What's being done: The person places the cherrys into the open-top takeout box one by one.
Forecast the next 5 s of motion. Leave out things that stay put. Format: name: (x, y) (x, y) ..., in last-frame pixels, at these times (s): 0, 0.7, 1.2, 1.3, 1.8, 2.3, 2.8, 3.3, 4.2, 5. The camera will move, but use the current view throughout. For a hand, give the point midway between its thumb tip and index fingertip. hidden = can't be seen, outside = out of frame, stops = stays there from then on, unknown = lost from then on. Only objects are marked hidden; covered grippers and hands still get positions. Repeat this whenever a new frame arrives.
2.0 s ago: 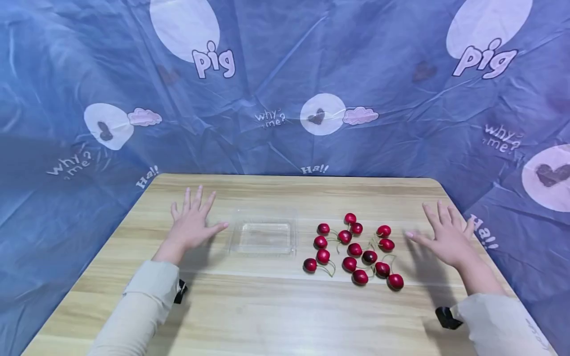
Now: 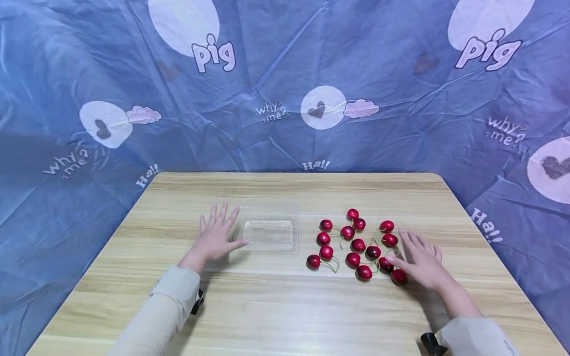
pair of red cherries with joined stems: (393, 271) (393, 271) (393, 271) (393, 271) (392, 269) (393, 270) (394, 270) (394, 268) (384, 262) (363, 258)
left hand: (247, 225) (255, 226) (260, 225) stops
right hand: (404, 244) (405, 247) (405, 244) (405, 245) (405, 246) (406, 249) (405, 250) (407, 250) (400, 244) (380, 241)

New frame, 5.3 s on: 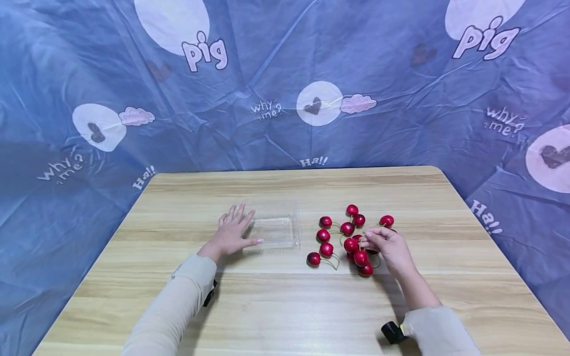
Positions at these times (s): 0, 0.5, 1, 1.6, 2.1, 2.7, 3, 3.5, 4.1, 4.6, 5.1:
pair of red cherries with joined stems: (355, 252) (342, 245) (325, 242) (307, 232) (297, 224) (284, 220) (278, 222) (270, 224) (262, 228) (262, 231) (258, 233)
right hand: (373, 235) (359, 228) (341, 227) (325, 218) (316, 210) (302, 207) (296, 209) (286, 212) (277, 215) (273, 218) (270, 221)

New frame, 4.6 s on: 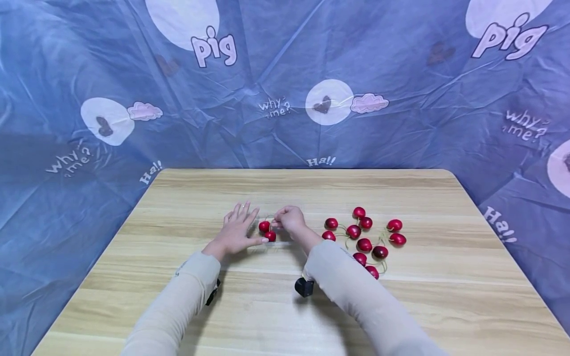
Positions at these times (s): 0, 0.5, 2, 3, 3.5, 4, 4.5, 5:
right hand: (279, 219) (276, 221) (278, 219) (290, 216) (303, 216) (318, 221) (329, 223) (343, 225)

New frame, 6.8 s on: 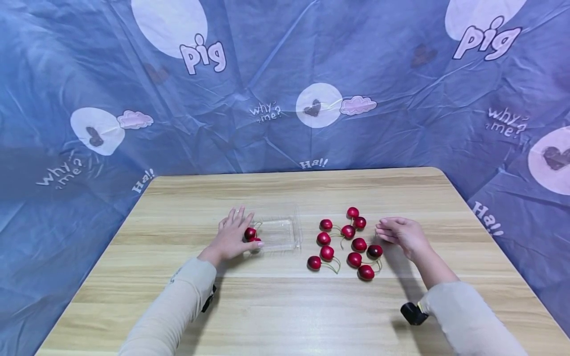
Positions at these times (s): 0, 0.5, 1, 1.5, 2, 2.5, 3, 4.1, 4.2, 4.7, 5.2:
pair of red cherries with joined stems: (387, 230) (387, 230) (387, 230) (387, 230) (387, 230) (389, 232) (391, 229) (384, 221) (382, 220) (367, 217) (352, 217)
right hand: (388, 222) (394, 221) (392, 222) (387, 224) (383, 225) (388, 225) (395, 224) (404, 214) (403, 212) (390, 209) (374, 209)

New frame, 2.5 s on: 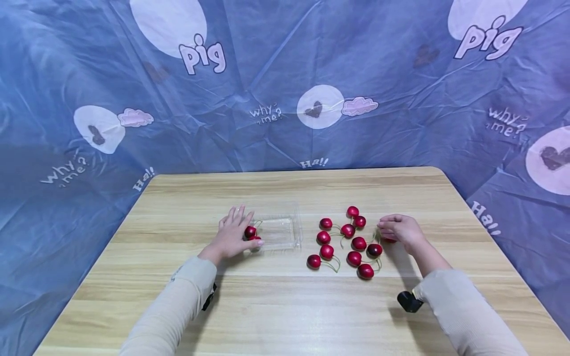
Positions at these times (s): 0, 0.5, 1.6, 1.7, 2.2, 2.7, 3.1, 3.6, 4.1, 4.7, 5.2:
pair of red cherries with joined stems: (388, 232) (390, 230) (383, 222) (381, 220) (366, 217) (352, 218) (341, 219) (326, 221) (312, 221) (294, 220) (287, 227)
right hand: (387, 224) (394, 223) (404, 213) (403, 211) (389, 208) (374, 209) (363, 209) (349, 213) (335, 212) (315, 213) (305, 217)

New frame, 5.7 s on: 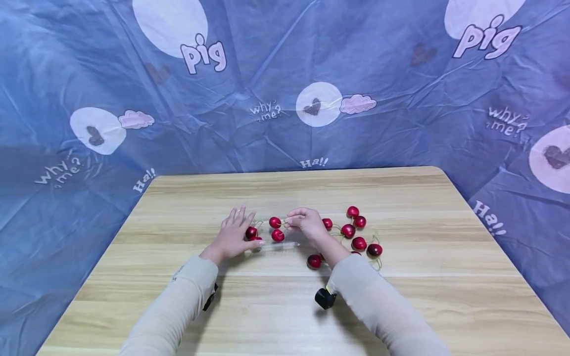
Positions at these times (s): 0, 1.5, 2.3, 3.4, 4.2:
pair of red cherries with joined stems: (276, 229) (259, 228) (258, 228) (255, 227) (260, 225)
right hand: (292, 220) (276, 222) (276, 220) (271, 219) (275, 212)

